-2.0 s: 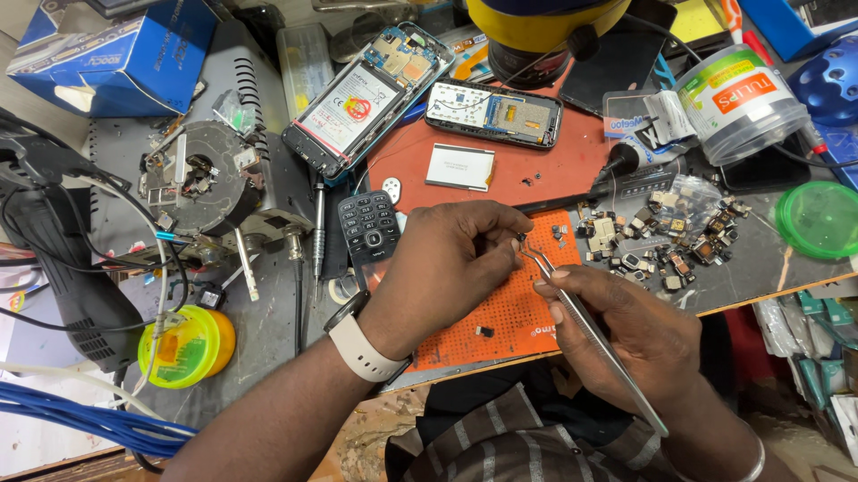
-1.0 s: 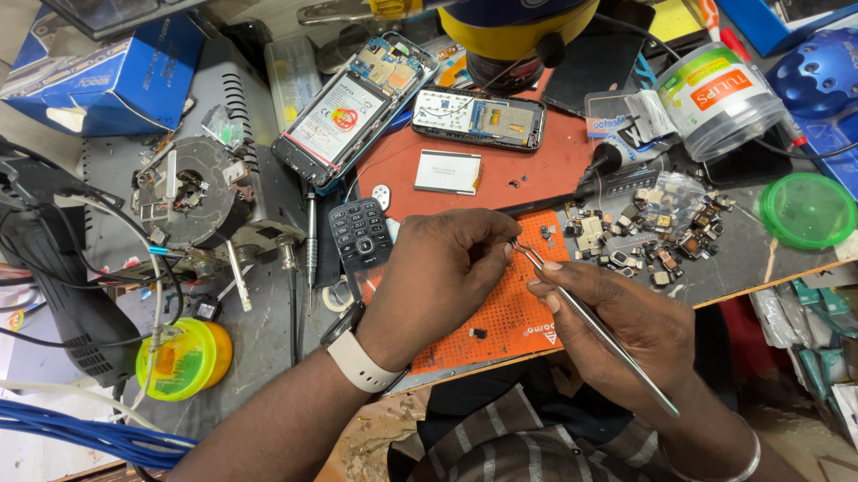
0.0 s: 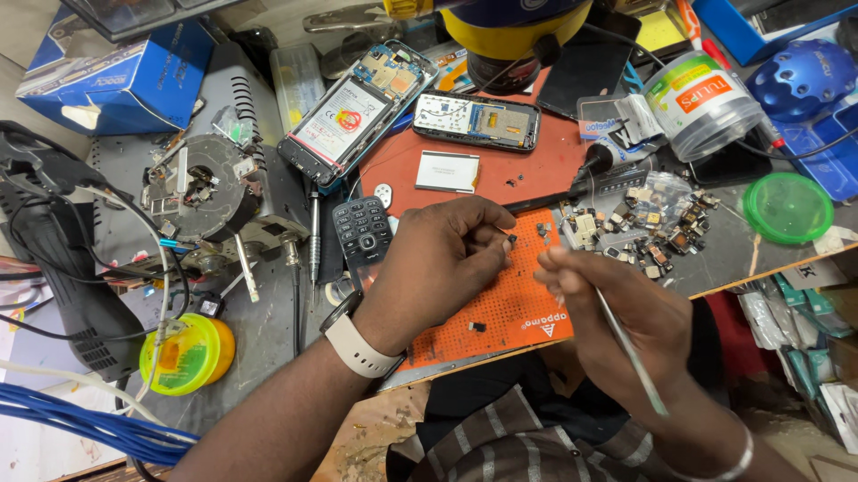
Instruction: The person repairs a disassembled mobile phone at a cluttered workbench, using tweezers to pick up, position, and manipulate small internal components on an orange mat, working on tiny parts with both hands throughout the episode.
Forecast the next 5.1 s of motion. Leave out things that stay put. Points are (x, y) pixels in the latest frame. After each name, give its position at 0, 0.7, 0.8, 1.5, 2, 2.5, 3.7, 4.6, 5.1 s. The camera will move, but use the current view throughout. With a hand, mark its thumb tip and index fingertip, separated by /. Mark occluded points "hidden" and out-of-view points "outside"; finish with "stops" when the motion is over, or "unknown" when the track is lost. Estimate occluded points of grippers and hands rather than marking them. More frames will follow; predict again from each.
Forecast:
curved metal tweezers: (611, 323) (571, 267) (574, 265) (593, 271) (586, 268) (603, 276) (557, 193) (725, 258) (696, 279)
tiny black phone component: (512, 240) (526, 238) (526, 237) (532, 238) (535, 239) (527, 232) (485, 193) (479, 200) (492, 213)
left hand: (503, 242)/(505, 223) (519, 245)/(521, 235) (523, 245)/(523, 234) (529, 246)/(531, 235) (526, 250)/(532, 241) (519, 238)/(525, 234) (482, 200)/(483, 196) (473, 206)/(477, 201) (485, 220)/(491, 216)
right hand: (561, 276)/(555, 253) (527, 242)/(546, 226) (530, 243)/(550, 228) (541, 246)/(559, 227) (541, 249)/(559, 231) (561, 256)/(576, 237) (536, 172)/(531, 166) (703, 273)/(690, 229) outside

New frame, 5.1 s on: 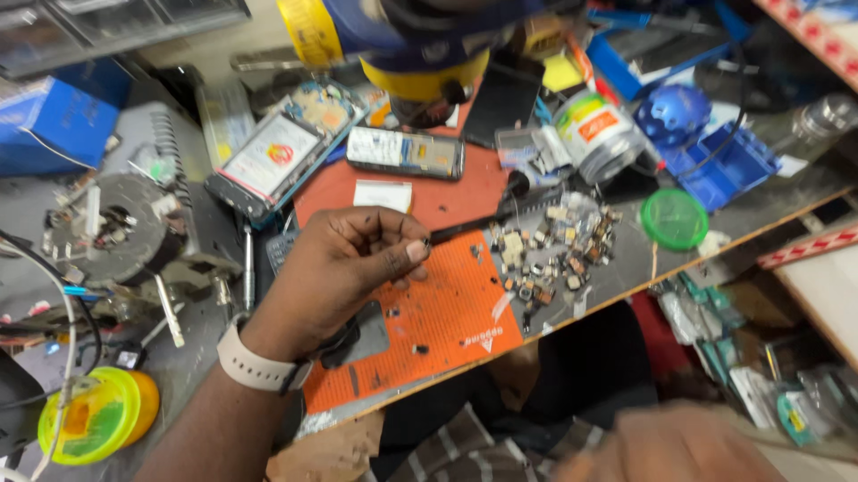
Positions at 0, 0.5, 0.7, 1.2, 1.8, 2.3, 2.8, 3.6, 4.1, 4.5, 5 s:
curved metal tweezers: (599, 290) (574, 313) (563, 323) (518, 296) (519, 298) (539, 290) (539, 292) (545, 283) (517, 285) (502, 282) (508, 286)
tiny black phone component: (426, 242) (441, 266) (454, 268) (464, 268) (464, 267) (473, 263) (470, 258) (468, 256) (456, 241) (461, 254) (462, 259)
left hand: (420, 250)/(426, 245) (431, 272)/(440, 261) (446, 276)/(453, 263) (456, 275)/(466, 264) (455, 274)/(464, 263) (464, 274)/(464, 258) (463, 271)/(464, 250) (460, 267)/(461, 251) (443, 248)/(456, 241) (447, 263)/(459, 251) (455, 267)/(457, 259)
right hand: outside (617, 443)/(679, 409) (507, 297)/(541, 282) (476, 275)/(498, 273) (472, 276)/(501, 276) (487, 270)/(513, 254) (487, 271)/(511, 254) (483, 263)/(500, 248) (474, 259)/(497, 251) (470, 260)/(480, 257) (472, 264)/(483, 251)

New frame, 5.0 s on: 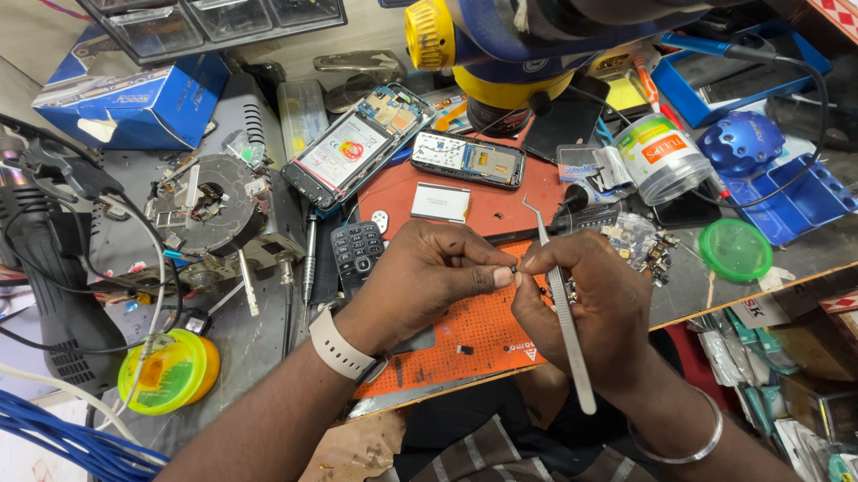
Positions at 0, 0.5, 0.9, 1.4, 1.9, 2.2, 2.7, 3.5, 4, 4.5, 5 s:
curved metal tweezers: (560, 300) (581, 284) (569, 285) (560, 298) (554, 299) (558, 298) (597, 344) (593, 356) (569, 359) stops
tiny black phone component: (515, 269) (516, 255) (516, 256) (507, 276) (506, 275) (511, 273) (502, 266) stops
left hand: (506, 276)/(508, 269) (503, 262)/(511, 256) (498, 258)/(506, 265) (502, 269)/(497, 285) (502, 268)/(499, 288) (504, 280)/(503, 286) (495, 272)/(492, 280) (490, 279)/(486, 285) (490, 279)/(489, 284) stops
right hand: (525, 275)/(539, 263) (531, 270)/(548, 249) (521, 271)/(542, 255) (515, 281)/(534, 270) (515, 283)/(534, 274) (515, 279)/(535, 270) (558, 311)/(561, 282) (548, 327)/(545, 303) (532, 332)/(534, 300) stops

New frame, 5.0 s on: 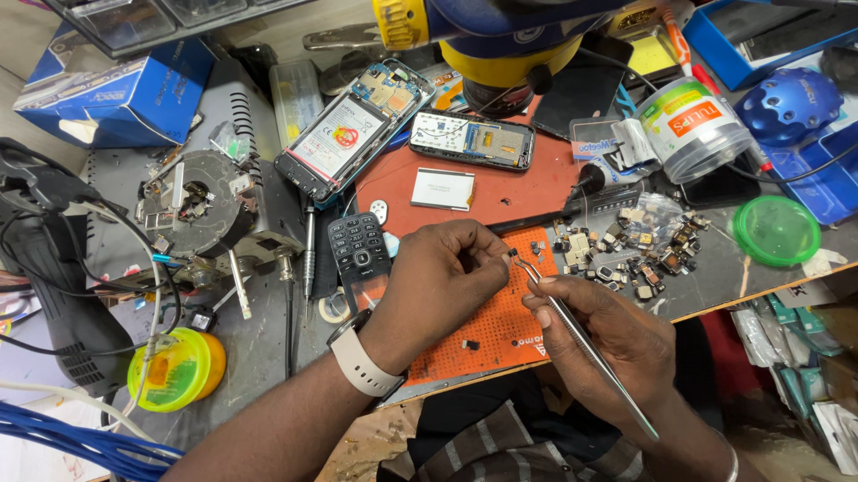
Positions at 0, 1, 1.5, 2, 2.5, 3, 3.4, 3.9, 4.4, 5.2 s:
curved metal tweezers: (585, 343) (616, 328) (623, 285) (638, 327) (568, 340) (558, 292) (549, 282) stops
tiny black phone component: (512, 252) (520, 251) (518, 249) (500, 236) (497, 236) (507, 244) (513, 249) stops
left hand: (504, 264)/(500, 263) (509, 263)/(506, 258) (505, 258)/(500, 251) (488, 248)/(490, 250) (485, 246)/(486, 250) (498, 257)/(495, 258) (505, 261)/(500, 261) (509, 260)/(504, 261) stops
right hand: (546, 313)/(548, 281) (569, 299)/(559, 275) (598, 268)/(571, 256) (581, 292)/(571, 269) (546, 329)/(534, 311) (532, 270)/(549, 263) (519, 258)/(541, 253) (520, 260)/(540, 255) (519, 259)/(540, 251) (526, 253)/(546, 251)

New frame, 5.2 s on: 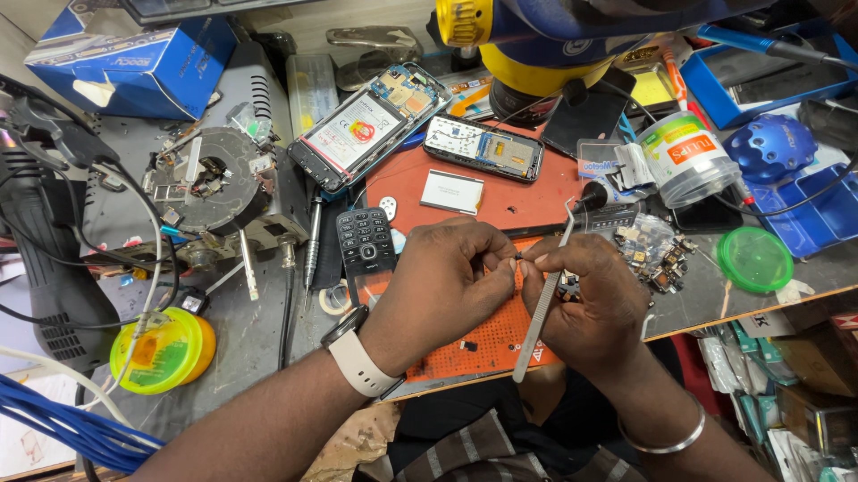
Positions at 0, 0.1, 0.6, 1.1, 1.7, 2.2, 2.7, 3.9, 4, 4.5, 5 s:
curved metal tweezers: (547, 292) (547, 293) (562, 302) (558, 295) (552, 294) (545, 291) (561, 298) (540, 293) (543, 292) (572, 276) (567, 276)
tiny black phone component: (519, 257) (520, 258) (526, 263) (515, 254) (517, 258) (517, 254) (511, 250) (491, 218) (493, 218) (508, 245) (515, 250)
left hand: (511, 270)/(503, 264) (514, 273)/(504, 267) (522, 273)/(514, 267) (503, 267)/(500, 266) (514, 270)/(501, 269) (513, 266)/(500, 265) (504, 264)/(501, 263) (483, 231)/(480, 231) (485, 230)/(481, 231) (501, 257)/(497, 257) (509, 264)/(503, 258)
right hand: (524, 264)/(545, 261) (524, 263)/(546, 261) (528, 261)/(550, 261) (523, 263)/(547, 255) (519, 264)/(541, 258) (519, 261)/(537, 254) (532, 261)/(556, 254) (525, 289)/(526, 279) (528, 286)/(531, 275) (532, 268)/(555, 251) (527, 267)/(552, 251)

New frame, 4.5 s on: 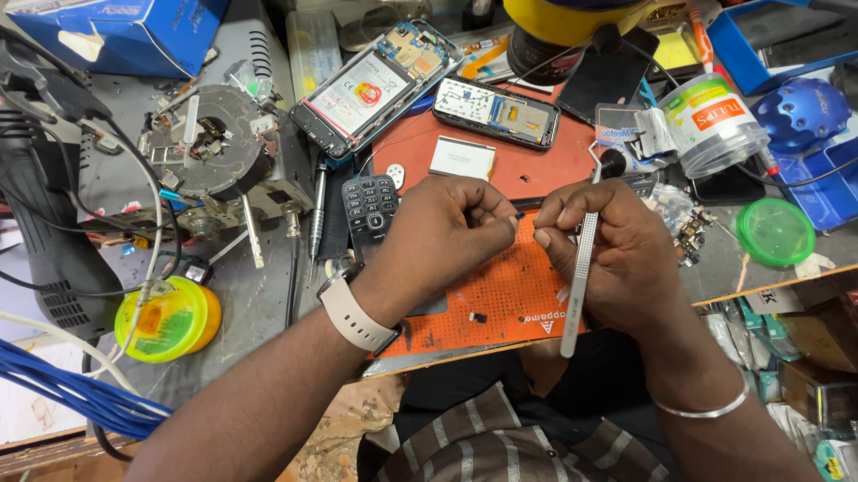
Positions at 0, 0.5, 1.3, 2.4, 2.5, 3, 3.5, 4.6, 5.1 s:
curved metal tweezers: (585, 248) (579, 248) (575, 249) (569, 254) (568, 255) (586, 269) (607, 282) (630, 289) (648, 293)
tiny black phone component: (519, 216) (525, 222) (529, 221) (528, 221) (529, 222) (541, 227) (535, 233) (522, 235) (524, 243)
left hand: (511, 229)/(507, 229) (519, 235)/(513, 229) (520, 238)/(517, 235) (521, 236)/(513, 229) (524, 238)/(515, 228) (530, 230)/(528, 235) (527, 231)/(523, 242) (511, 234)/(513, 246) (514, 241)/(513, 254)
right hand: (543, 240)/(568, 222) (537, 239)/(565, 222) (541, 232)/(562, 220) (534, 231)/(564, 230) (535, 232)/(565, 231) (547, 240)/(592, 232) (566, 257)/(596, 235) (586, 273)/(587, 240) (586, 277)/(580, 259)

